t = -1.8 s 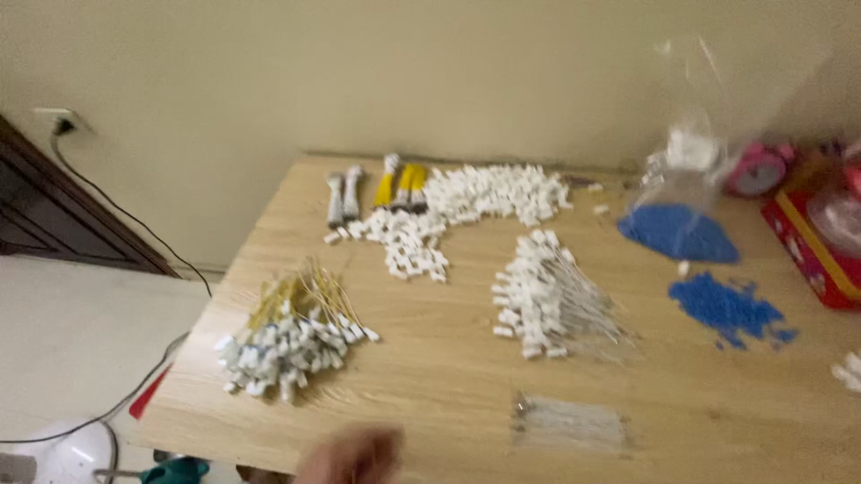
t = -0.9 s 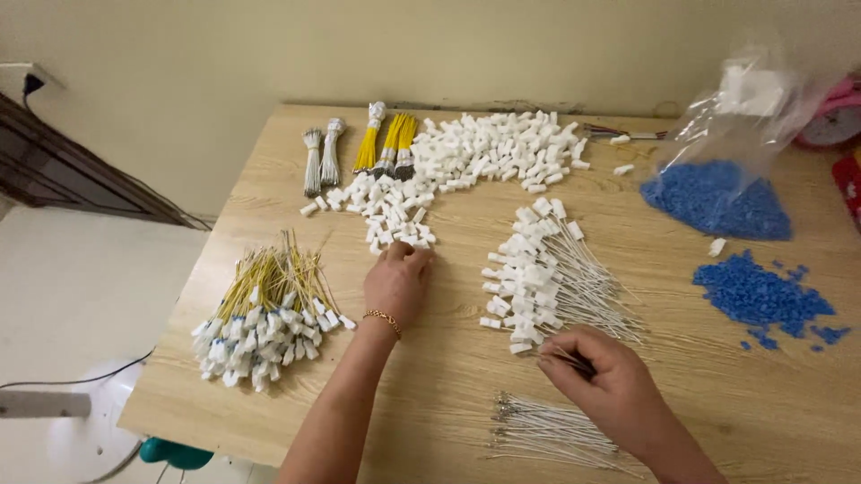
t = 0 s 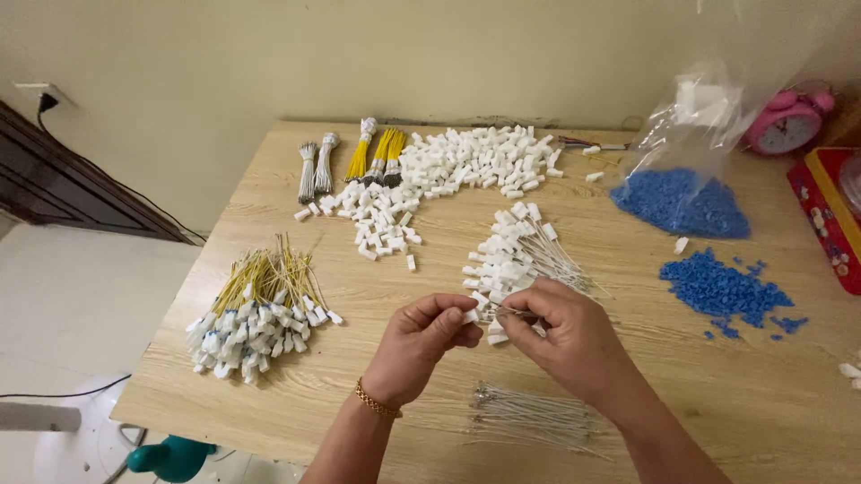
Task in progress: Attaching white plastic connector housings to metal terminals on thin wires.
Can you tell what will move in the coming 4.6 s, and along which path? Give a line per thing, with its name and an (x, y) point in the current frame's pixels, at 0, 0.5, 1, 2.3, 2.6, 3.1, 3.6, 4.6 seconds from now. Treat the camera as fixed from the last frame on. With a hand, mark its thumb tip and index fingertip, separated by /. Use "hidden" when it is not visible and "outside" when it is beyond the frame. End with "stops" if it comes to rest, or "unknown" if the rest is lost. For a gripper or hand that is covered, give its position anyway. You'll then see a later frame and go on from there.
first bunch of thin white wires: (522, 315) (578, 298) (613, 296) (496, 249) (512, 252) (506, 273) (524, 284) (547, 289)
white connector housing: (471, 316) (517, 297) (552, 292) (472, 245) (454, 242) (473, 263) (489, 275) hidden
left hand: (456, 314)/(470, 307) (502, 289)/(518, 287) (534, 284)/(552, 284) (465, 242)/(474, 247) (441, 233)/(453, 234) (456, 248)/(470, 252) (476, 264)/(486, 268) (407, 268)/(401, 260)
right hand: (506, 324)/(506, 315) (558, 304)/(556, 290) (593, 301)/(594, 292) (482, 250)/(483, 246) (490, 253)/(490, 248) (487, 274)/(492, 269) (506, 288)/(512, 282) (534, 291)/(529, 278)

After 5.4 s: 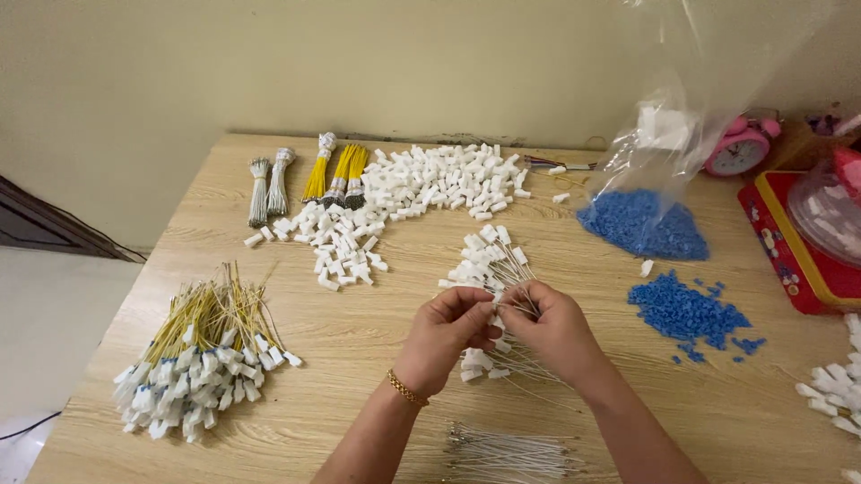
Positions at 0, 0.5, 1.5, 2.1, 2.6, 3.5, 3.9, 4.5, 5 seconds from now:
first bunch of thin white wires: (525, 302) (519, 314) (510, 316) (527, 312) (520, 317) (518, 312) (512, 315) (524, 312) (528, 317)
white connector housing: hidden hidden hidden hidden (461, 290) (477, 299) (485, 303) hidden hidden
left hand: (482, 306)/(489, 299) (462, 292)/(469, 297) (467, 293)/(466, 291) (368, 275)/(362, 267) (454, 291)/(458, 280) (466, 298)/(467, 290) (475, 302)/(473, 296) (381, 268)/(375, 250) (418, 278)/(411, 273)

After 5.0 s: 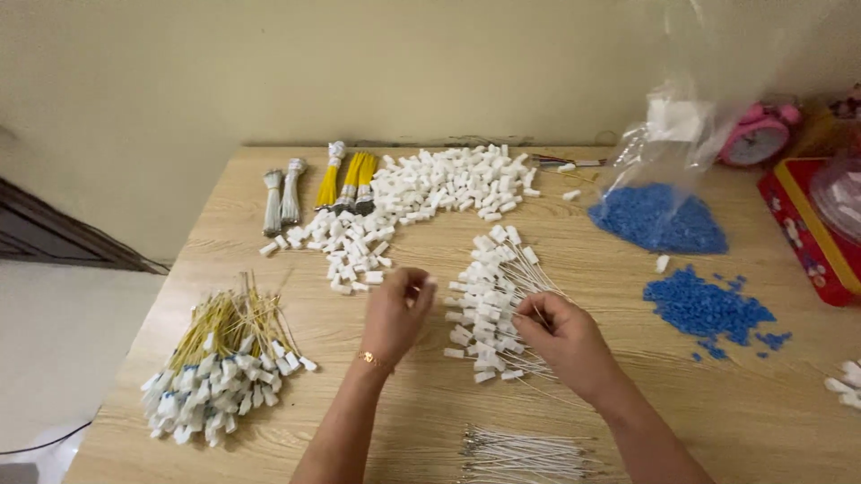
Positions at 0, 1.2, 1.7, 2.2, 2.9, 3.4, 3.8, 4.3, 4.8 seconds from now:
first bunch of thin white wires: (541, 320) (531, 323) (526, 323) (529, 324) (534, 310) (531, 326) (525, 321) (526, 327) (519, 328)
white connector housing: (430, 281) (482, 305) (492, 308) (502, 313) hidden hidden hidden hidden hidden
white connector housing: hidden hidden hidden hidden hidden hidden (480, 307) (488, 318) (492, 322)
left hand: (429, 284)/(422, 280) (467, 300)/(470, 292) (480, 309)/(483, 297) (492, 314)/(493, 301) (393, 275)/(384, 250) (400, 277)/(396, 274) (469, 312)/(473, 297) (474, 321)/(485, 307) (478, 322)/(491, 313)

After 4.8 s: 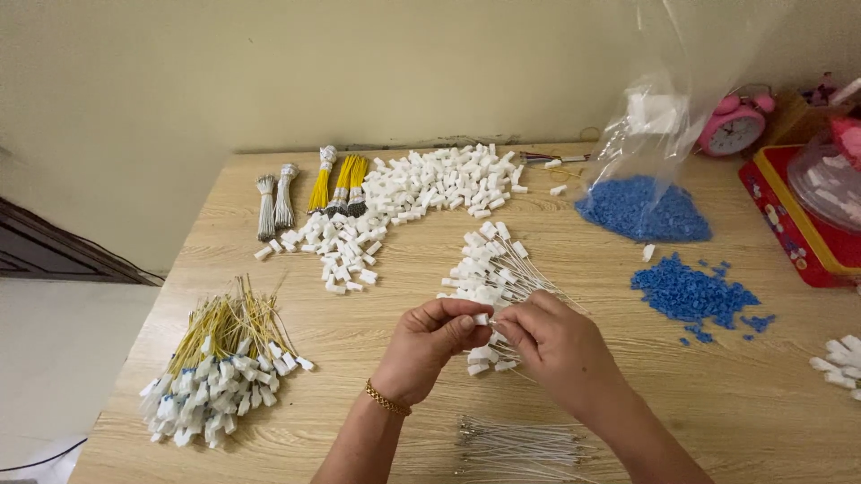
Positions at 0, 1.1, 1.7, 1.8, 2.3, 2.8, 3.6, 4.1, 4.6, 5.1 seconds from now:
second bunch of thin white wires: hidden hidden hidden hidden (525, 381) (524, 357) (523, 321) (517, 327) (522, 331) (521, 337)
white connector housing: (480, 319) (487, 320) (473, 299) (467, 305) hidden hidden hidden hidden hidden hidden
left hand: (466, 319)/(479, 310) (474, 320)/(483, 315) (479, 309)/(476, 290) (475, 316)/(471, 295) (436, 353)/(437, 336) (504, 334)/(516, 327) (377, 283)/(362, 285) (389, 285)/(379, 275) (404, 291)/(401, 285) (398, 310)/(398, 302)
right hand: (501, 328)/(504, 321) (500, 326)/(509, 326) (495, 461)/(497, 419) (493, 468)/(498, 428) (514, 388)/(524, 382) (500, 374)/(501, 367) (504, 331)/(501, 330) (496, 336)/(496, 337) (512, 333)/(501, 344) (507, 343)/(496, 339)

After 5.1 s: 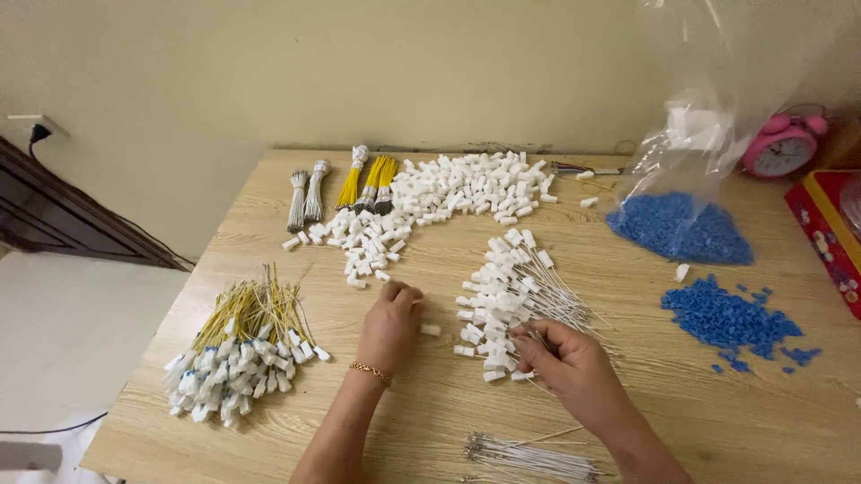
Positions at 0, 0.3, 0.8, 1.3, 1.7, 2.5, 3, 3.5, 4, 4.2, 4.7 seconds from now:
second bunch of thin white wires: (538, 339) (546, 335) (539, 335) (549, 325) (550, 321) (538, 318) (542, 311) (550, 313) (552, 324) stops
white connector housing: (430, 329) (430, 329) (464, 317) (497, 305) (499, 309) (508, 309) hidden hidden hidden hidden hidden
white connector housing: (409, 281) (409, 281) (409, 281) (409, 281) (409, 281) (409, 281) (440, 290) (467, 297) (485, 301) (494, 303) (518, 308)
left hand: (417, 304)/(418, 296) (435, 339)/(430, 317) (451, 331)/(449, 328) (478, 294)/(491, 293) (479, 294)/(491, 307) (498, 298)/(499, 310) (419, 294)/(404, 281) (470, 303)/(471, 291) (510, 312)/(514, 314) (509, 314)/(513, 317) (494, 298)/(505, 294)
right hand: (524, 344)/(513, 339) (526, 341)/(521, 342) (518, 345)/(516, 342) (526, 328)/(523, 319) (528, 326)/(532, 311) (525, 325)/(532, 317) (532, 313)/(529, 307) (526, 320)/(526, 320) (532, 327)/(532, 326) (534, 326)/(530, 321) (537, 326)/(540, 323)

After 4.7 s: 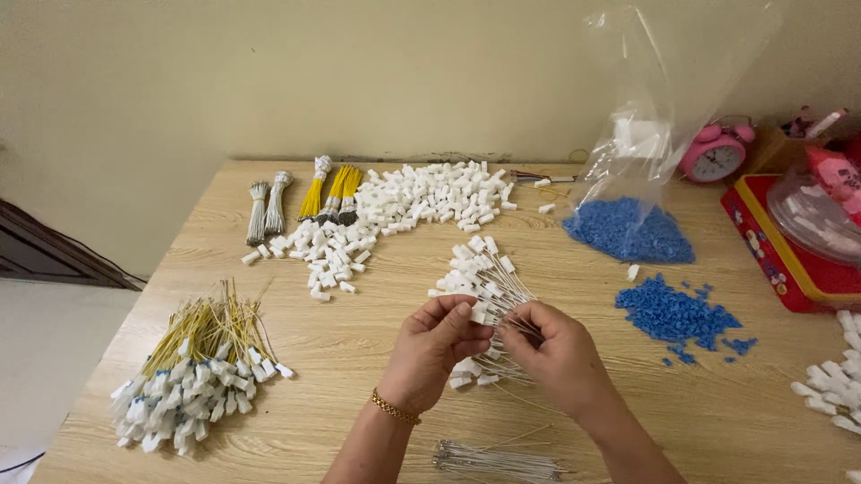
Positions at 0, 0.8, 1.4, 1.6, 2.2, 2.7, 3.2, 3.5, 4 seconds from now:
white connector housing: (480, 315) (481, 320) (496, 317) (501, 315) hidden hidden hidden hidden hidden
left hand: (461, 306)/(472, 303) (469, 312)/(472, 308) (350, 285)/(351, 275) (345, 292)/(345, 285) (432, 305)/(435, 299) (470, 314)/(483, 309) stops
right hand: (504, 332)/(507, 330) (497, 331)/(499, 325) (510, 315)/(507, 310) (517, 313)/(508, 302) (511, 325)/(510, 321) (508, 332)/(509, 323) (511, 332)/(516, 321) (507, 332)/(506, 322) (506, 334)/(509, 326)

